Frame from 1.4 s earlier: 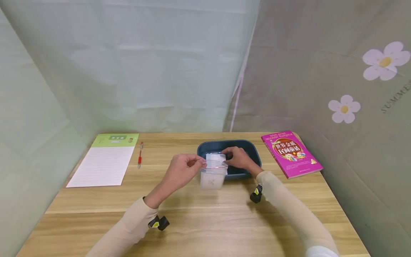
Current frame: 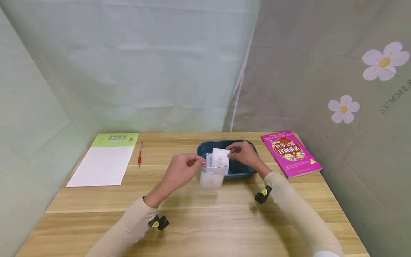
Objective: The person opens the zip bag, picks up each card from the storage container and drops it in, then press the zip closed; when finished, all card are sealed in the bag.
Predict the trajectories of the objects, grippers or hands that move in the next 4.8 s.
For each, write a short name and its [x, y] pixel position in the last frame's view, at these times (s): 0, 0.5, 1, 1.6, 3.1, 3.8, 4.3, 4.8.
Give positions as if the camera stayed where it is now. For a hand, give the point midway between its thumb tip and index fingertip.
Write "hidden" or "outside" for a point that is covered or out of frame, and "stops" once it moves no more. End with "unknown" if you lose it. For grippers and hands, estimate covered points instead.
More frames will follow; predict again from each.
white printed card: [220, 160] [221, 156] [222, 150] [223, 143] [218, 153] [215, 162] [214, 168] hidden
right hand: [220, 153] [222, 147] [224, 141] [228, 134] [223, 145] [218, 154] [217, 158] [217, 157]

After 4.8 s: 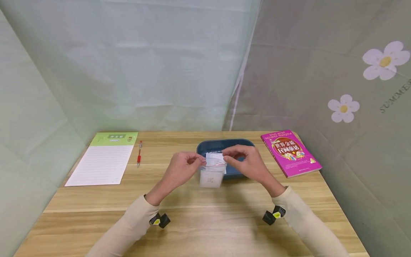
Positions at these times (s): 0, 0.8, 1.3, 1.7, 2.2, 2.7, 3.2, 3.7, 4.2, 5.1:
white printed card: [216, 162] [216, 162] [216, 162] [216, 162] [217, 163] [218, 161] [220, 160] [221, 157] [223, 152] [224, 144]
right hand: [217, 157] [217, 151] [216, 154] [214, 156] [215, 157] [216, 156] [219, 152] [222, 148] [224, 144] [227, 136]

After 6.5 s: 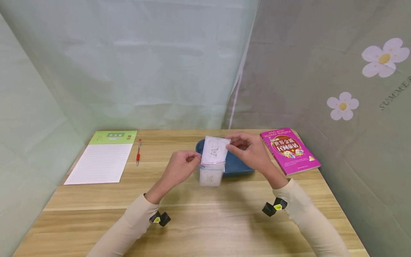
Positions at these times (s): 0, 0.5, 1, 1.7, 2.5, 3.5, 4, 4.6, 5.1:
white printed card: [215, 152] [213, 159] [212, 166] hidden hidden hidden hidden hidden hidden
right hand: [220, 143] [216, 150] [215, 155] [216, 151] [215, 148] [214, 154] [214, 156] [217, 151] [218, 149]

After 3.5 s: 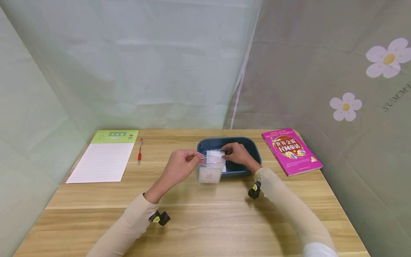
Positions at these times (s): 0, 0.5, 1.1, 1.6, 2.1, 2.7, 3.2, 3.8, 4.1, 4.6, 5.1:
white printed card: [216, 161] [217, 161] [219, 159] [219, 157] [221, 154] [221, 148] [222, 142] [219, 141] [217, 143] [214, 150] [212, 159]
right hand: [215, 154] [216, 156] [218, 151] [219, 149] [220, 146] [222, 139] [224, 133] [224, 131] [222, 135] [220, 141] [216, 149]

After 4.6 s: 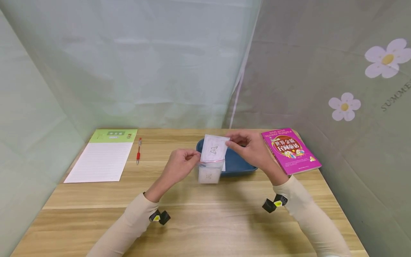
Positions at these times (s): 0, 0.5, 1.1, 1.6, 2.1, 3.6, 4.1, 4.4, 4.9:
white printed card: [214, 150] [212, 159] [210, 166] hidden hidden hidden hidden hidden hidden
right hand: [219, 141] [216, 149] [213, 156] [217, 148] [216, 147] [215, 154] [216, 152] [217, 149] [219, 146]

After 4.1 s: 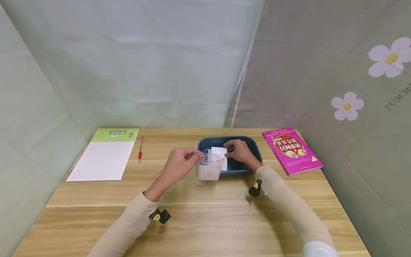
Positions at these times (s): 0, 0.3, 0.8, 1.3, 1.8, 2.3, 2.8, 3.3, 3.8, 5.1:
white printed card: [219, 158] [219, 157] [220, 154] [222, 147] [222, 142] [221, 137] [216, 142] [215, 146] [215, 151] hidden
right hand: [217, 151] [218, 149] [220, 145] [223, 139] [224, 133] [226, 128] [222, 133] [221, 137] [219, 142] [217, 150]

